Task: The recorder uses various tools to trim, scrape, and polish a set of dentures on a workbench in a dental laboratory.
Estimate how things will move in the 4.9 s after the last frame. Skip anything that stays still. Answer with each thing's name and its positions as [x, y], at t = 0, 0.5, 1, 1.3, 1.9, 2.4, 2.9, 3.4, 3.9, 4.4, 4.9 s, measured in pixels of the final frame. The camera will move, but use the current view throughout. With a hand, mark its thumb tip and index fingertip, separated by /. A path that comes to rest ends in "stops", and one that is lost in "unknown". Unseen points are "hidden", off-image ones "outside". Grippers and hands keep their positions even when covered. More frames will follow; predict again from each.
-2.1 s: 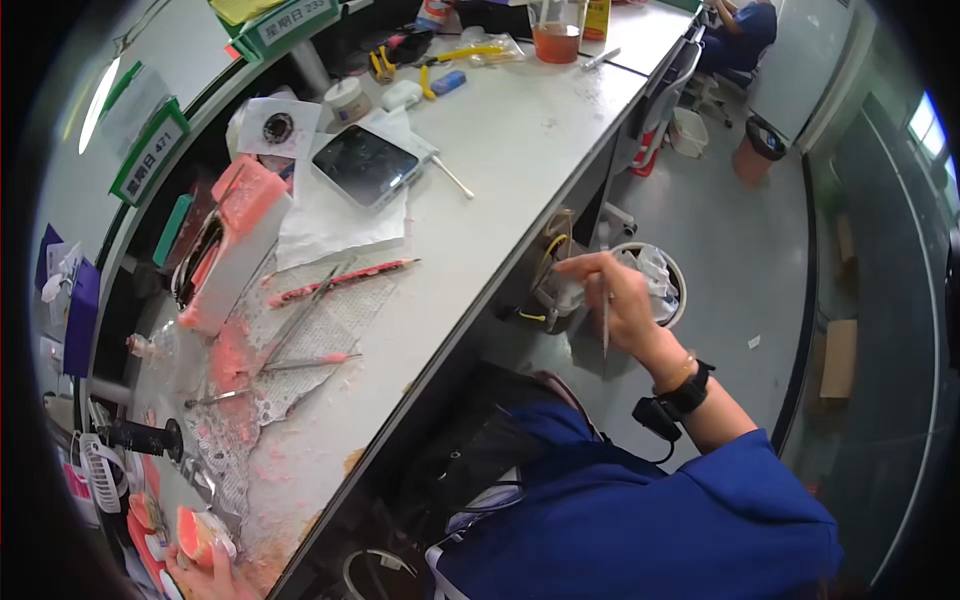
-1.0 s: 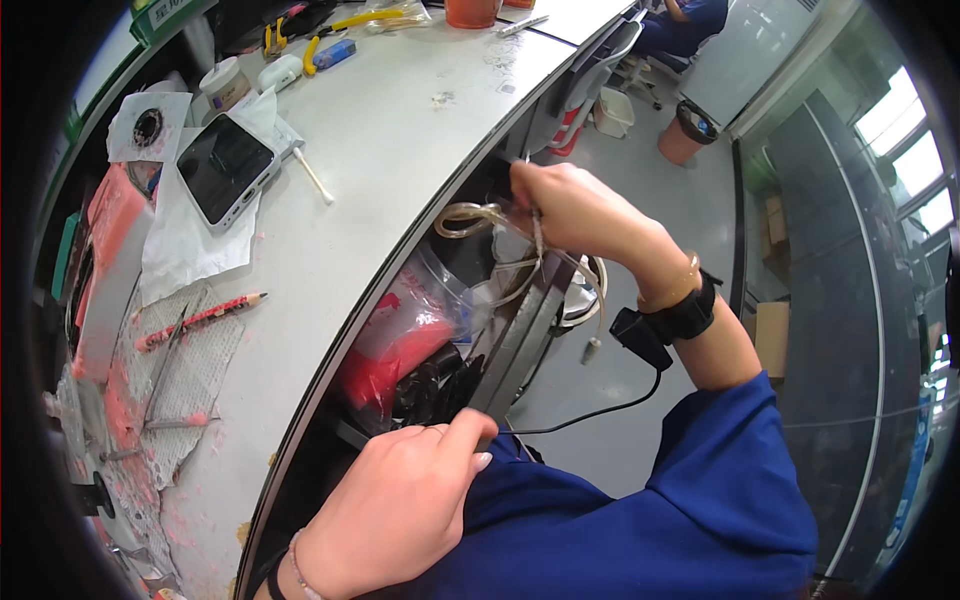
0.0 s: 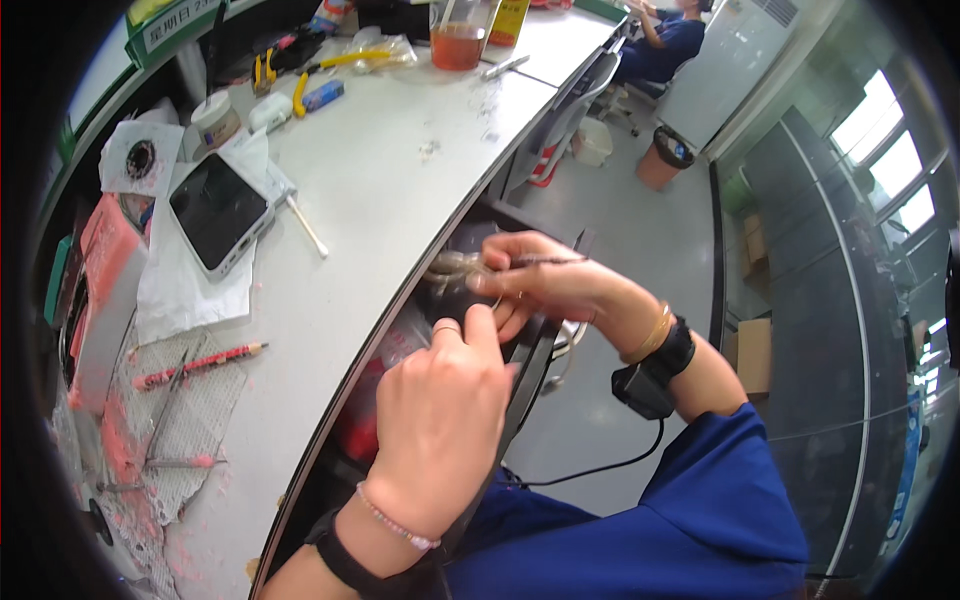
metal wax carving knife: [537, 259] [546, 289] [516, 294] [515, 295] [548, 450] [460, 402] [427, 449] [415, 449] [406, 464] [403, 460] [422, 410]
curved black sandpaper piece: hidden hidden hidden [532, 438] [476, 476] [370, 564] [297, 395] [302, 384] stops
left hand: [501, 373]/[476, 345] [482, 337]/[467, 344] [487, 409]/[478, 421] [524, 488]/[515, 484] [434, 516]/[434, 507] outside [314, 470]/[282, 458] [301, 453]/[303, 452] [298, 446]/[294, 443] stops
right hand: [478, 280]/[503, 269] [476, 300]/[521, 289] [503, 277]/[531, 273] [491, 271]/[518, 270] [495, 446]/[519, 431] [414, 383]/[441, 353] [376, 440]/[383, 410] [375, 440]/[386, 428] [376, 446]/[385, 445] [374, 447]/[387, 444] [375, 434]/[385, 417]

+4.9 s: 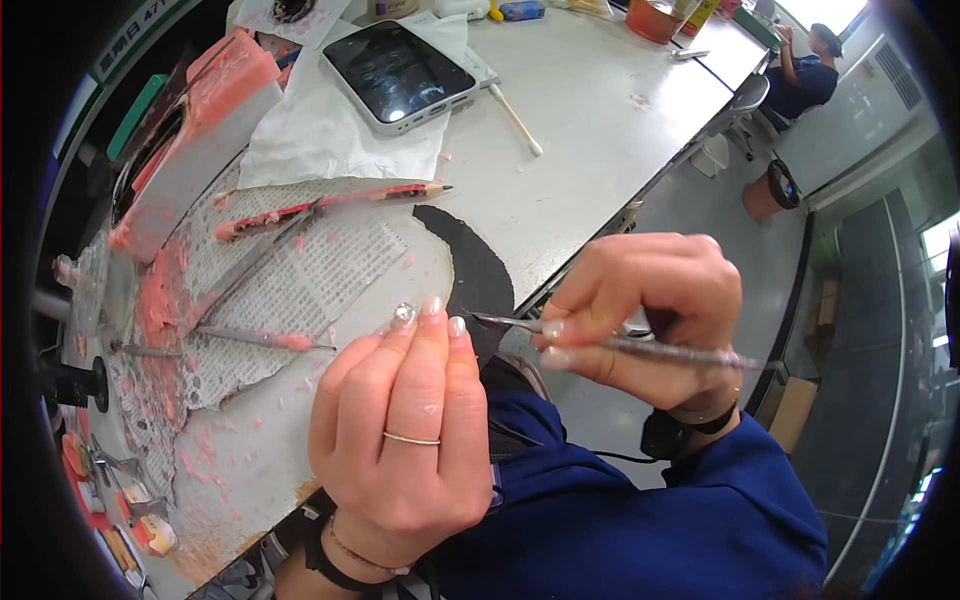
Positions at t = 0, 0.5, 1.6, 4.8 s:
metal wax carving knife: [622, 343] [634, 304] [634, 300] hidden
right hand: [551, 358]/[578, 342] [571, 338]/[599, 316] [569, 341]/[582, 316] unknown

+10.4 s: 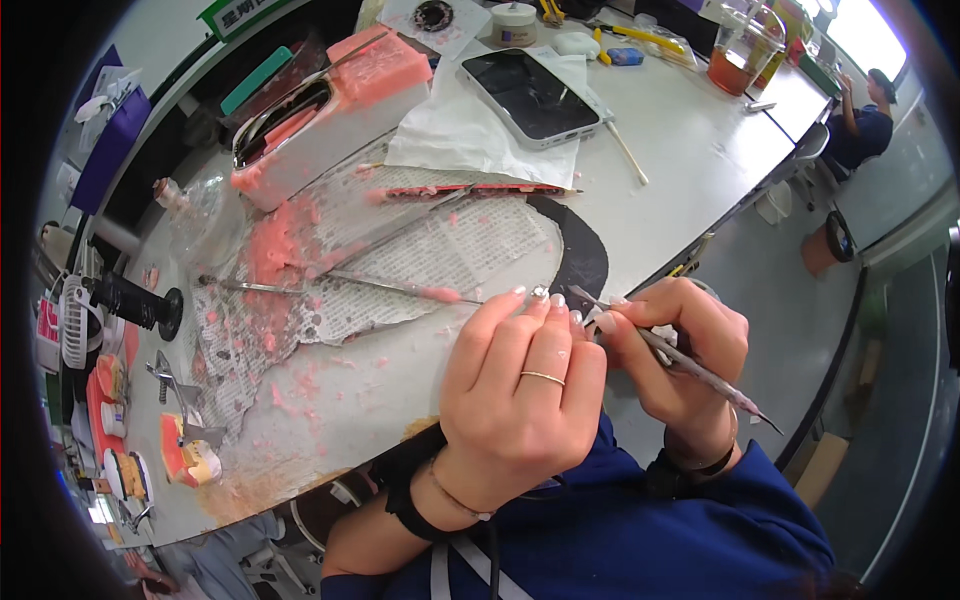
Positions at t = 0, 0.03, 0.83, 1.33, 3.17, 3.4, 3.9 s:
metal wax carving knife: [675, 355] [674, 356] [663, 363] [660, 361] [695, 301] [694, 324] [747, 316]
right hand: [619, 328]/[644, 331] [618, 328]/[643, 331] [604, 338]/[639, 333] [604, 326]/[635, 325] [641, 296]/[654, 302] [640, 308]/[660, 318] [715, 312]/[714, 312]

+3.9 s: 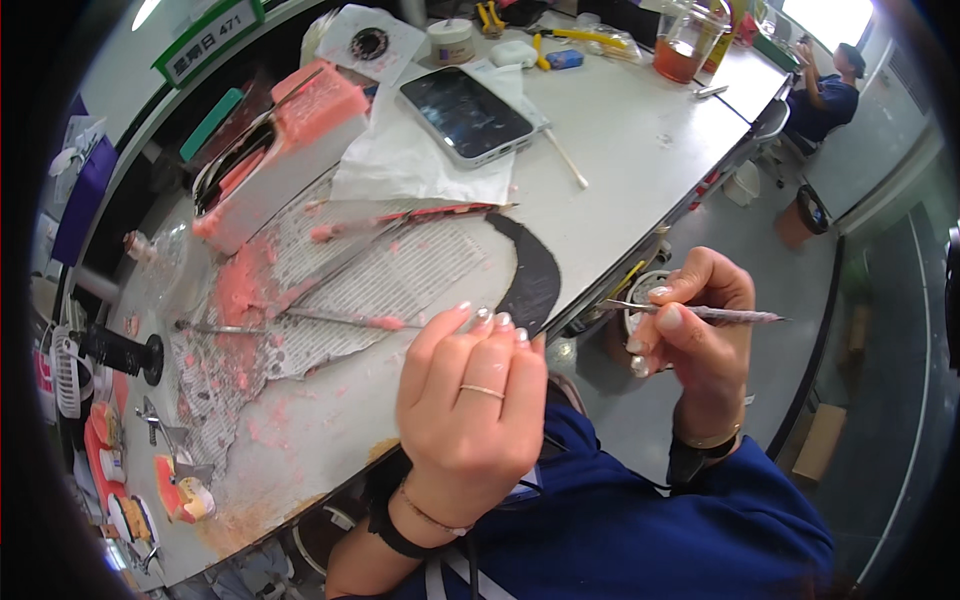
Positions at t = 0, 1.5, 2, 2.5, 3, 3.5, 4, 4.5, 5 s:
metal wax carving knife: [698, 312] [649, 296] [648, 300] [656, 289] [653, 286] [678, 334] [484, 467] [510, 458] [517, 423]
curved black sandpaper piece: [535, 279] [525, 282] [526, 285] [526, 287] [526, 287] [549, 379] outside [343, 554] [386, 419]
left hand: [527, 344]/[515, 346] [516, 330]/[513, 339] [516, 330]/[515, 335] [518, 333]/[515, 333] [517, 332]/[514, 332] [514, 407]/[514, 405] outside [387, 565]/[356, 566] [379, 464]/[378, 464]
right hand: [661, 312]/[662, 311] [587, 308]/[611, 301] [591, 312]/[620, 305] [590, 299]/[619, 295] [593, 294]/[617, 292] [656, 350]/[662, 318] [476, 493]/[480, 441] [452, 474]/[497, 441] [450, 437]/[472, 426]

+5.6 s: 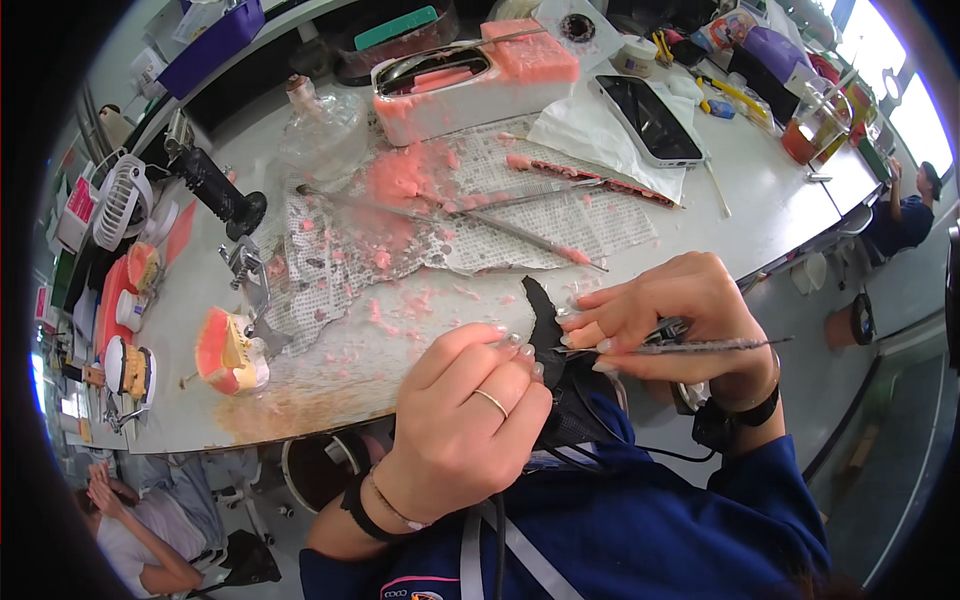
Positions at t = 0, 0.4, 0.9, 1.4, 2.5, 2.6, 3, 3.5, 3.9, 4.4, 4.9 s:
metal wax carving knife: [672, 346] [673, 348] [685, 370] [710, 424] [588, 167] [499, 183] outside outside [522, 152] [552, 272] [545, 285]
curved black sandpaper piece: [546, 339] [546, 340] [546, 339] [544, 336] [112, 416] [112, 423] [114, 464] hidden hidden hidden hidden
wax denture model on metal articulator: [231, 351] [231, 351] [231, 351] [231, 351] [231, 351] [231, 351] [231, 351] [231, 354] [220, 398] [318, 391] [349, 420]
left hand: [526, 385]/[527, 382] [524, 386]/[530, 379] [518, 394]/[529, 381] [516, 382]/[527, 381] [121, 414]/[106, 418] [127, 412]/[105, 407] [120, 462]/[99, 464] [270, 393]/[211, 298] [176, 451]/[235, 288] [236, 457]/[309, 315] [397, 520]/[295, 333]
right hand: [610, 361]/[640, 354] [610, 353]/[626, 348] [622, 362]/[627, 370] [635, 400]/[626, 381] [583, 185]/[575, 163] [510, 178]/[508, 140] [288, 53]/[314, 45] [320, 35]/[330, 36] [491, 99]/[482, 122] [436, 321]/[467, 282] [442, 342]/[479, 295]

